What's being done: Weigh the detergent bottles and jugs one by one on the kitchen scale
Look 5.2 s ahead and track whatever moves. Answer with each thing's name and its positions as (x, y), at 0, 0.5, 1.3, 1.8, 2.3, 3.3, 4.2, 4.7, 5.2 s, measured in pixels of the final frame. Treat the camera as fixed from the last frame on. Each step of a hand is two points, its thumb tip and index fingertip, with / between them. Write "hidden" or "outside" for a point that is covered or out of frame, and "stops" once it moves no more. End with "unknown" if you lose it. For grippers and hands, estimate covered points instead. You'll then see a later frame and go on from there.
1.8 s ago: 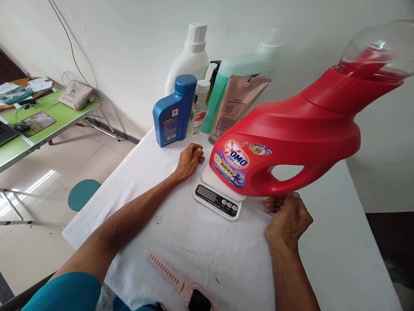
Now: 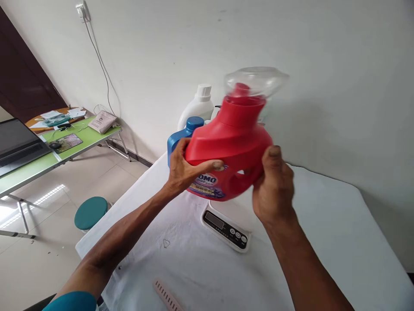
red OMO detergent jug: (228, 151) (191, 157) (196, 154) stops
blue plastic bottle: (181, 137) (181, 137) (181, 137) (170, 137) (129, 174) (262, 176) stops
left hand: (221, 160)/(200, 145) (191, 163)/(171, 157) (178, 150)/(168, 144) (174, 152)/(167, 152) (124, 185)/(117, 179) (257, 190)/(242, 175) (231, 202)/(221, 180) (193, 193)/(185, 207) (192, 193)/(184, 207)

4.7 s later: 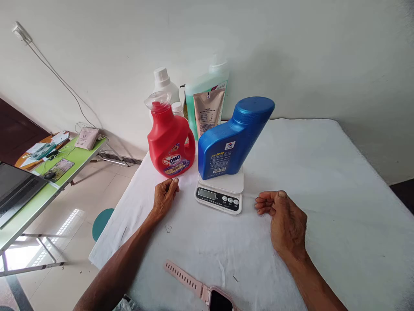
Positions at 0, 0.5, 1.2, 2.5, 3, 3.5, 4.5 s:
blue plastic bottle: (230, 143) (230, 143) (230, 143) (295, 99) (325, 99) (310, 108) (310, 108)
beige squeeze tube: (209, 110) (209, 110) (209, 110) (209, 110) (209, 110) (209, 110) (226, 106)
right hand: (280, 189)/(259, 198) (279, 189)/(259, 199) (274, 173)/(277, 175) (285, 104)/(314, 92) (317, 98)/(361, 91) (301, 106)/(367, 85) (209, 125)/(220, 120)

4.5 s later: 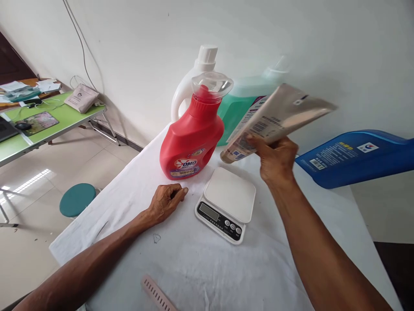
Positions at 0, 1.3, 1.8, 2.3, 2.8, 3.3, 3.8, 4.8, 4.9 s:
beige squeeze tube: (275, 121) (291, 156) (291, 156) (291, 156) (291, 156) (291, 156) (316, 154) (351, 141) (352, 141)
right hand: (244, 135)/(255, 133) (308, 205)/(290, 207) (293, 218)/(274, 221) (290, 216)/(272, 220) (290, 217)/(270, 221) (260, 195)/(284, 182) (254, 165)/(260, 165) (304, 149)/(327, 150) (304, 154)/(339, 156)

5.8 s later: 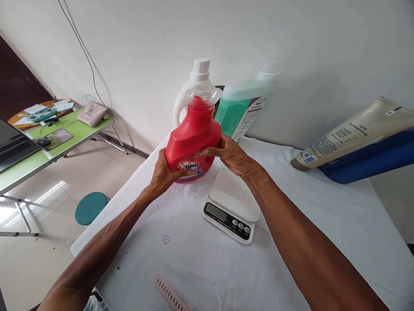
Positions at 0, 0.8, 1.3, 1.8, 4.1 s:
red OMO detergent jug: (193, 143) (282, 144) (286, 154) (281, 152) hidden
left hand: (190, 171)/(172, 151) (250, 186)/(229, 149) (253, 190)/(235, 153) (245, 184)/(234, 150) (205, 170)/(203, 175)
right hand: (201, 153)/(199, 135) (280, 169)/(288, 143) (283, 170)/(294, 153) (305, 171)/(308, 155) unknown

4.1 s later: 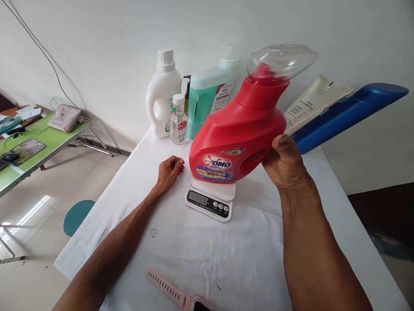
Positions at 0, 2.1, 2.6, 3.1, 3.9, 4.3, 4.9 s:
translucent jug of green detergent: (210, 98) (210, 98) (205, 101) (206, 105) (227, 112) (245, 110) (281, 118)
left hand: (183, 161)/(183, 166) (183, 163)/(184, 168) (184, 163)/(185, 167) (184, 163)/(185, 167) (206, 125)/(195, 115) unknown

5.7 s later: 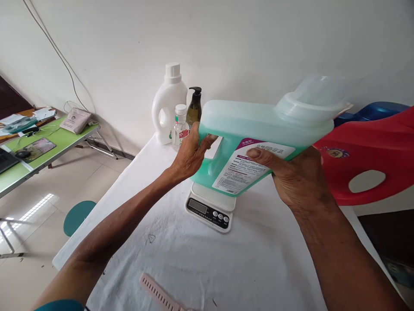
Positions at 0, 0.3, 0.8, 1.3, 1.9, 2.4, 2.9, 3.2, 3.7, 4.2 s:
translucent jug of green detergent: (252, 145) (251, 144) (251, 146) (251, 146) (251, 146) (238, 148) (261, 126) (273, 110) (279, 114) (286, 118)
left hand: (219, 130)/(211, 136) (222, 133)/(214, 136) (186, 145)/(188, 146) (184, 160)/(184, 168) (184, 157)/(184, 166) (233, 132)/(213, 146) (284, 91)/(241, 111) (304, 74)/(273, 93) unknown
right hand: (244, 149)/(256, 140) (246, 150)/(257, 137) (213, 246)/(212, 254) (162, 241)/(181, 255) (161, 245)/(174, 261) (159, 246)/(176, 257) (154, 246)/(170, 253) (154, 245)/(163, 252) unknown

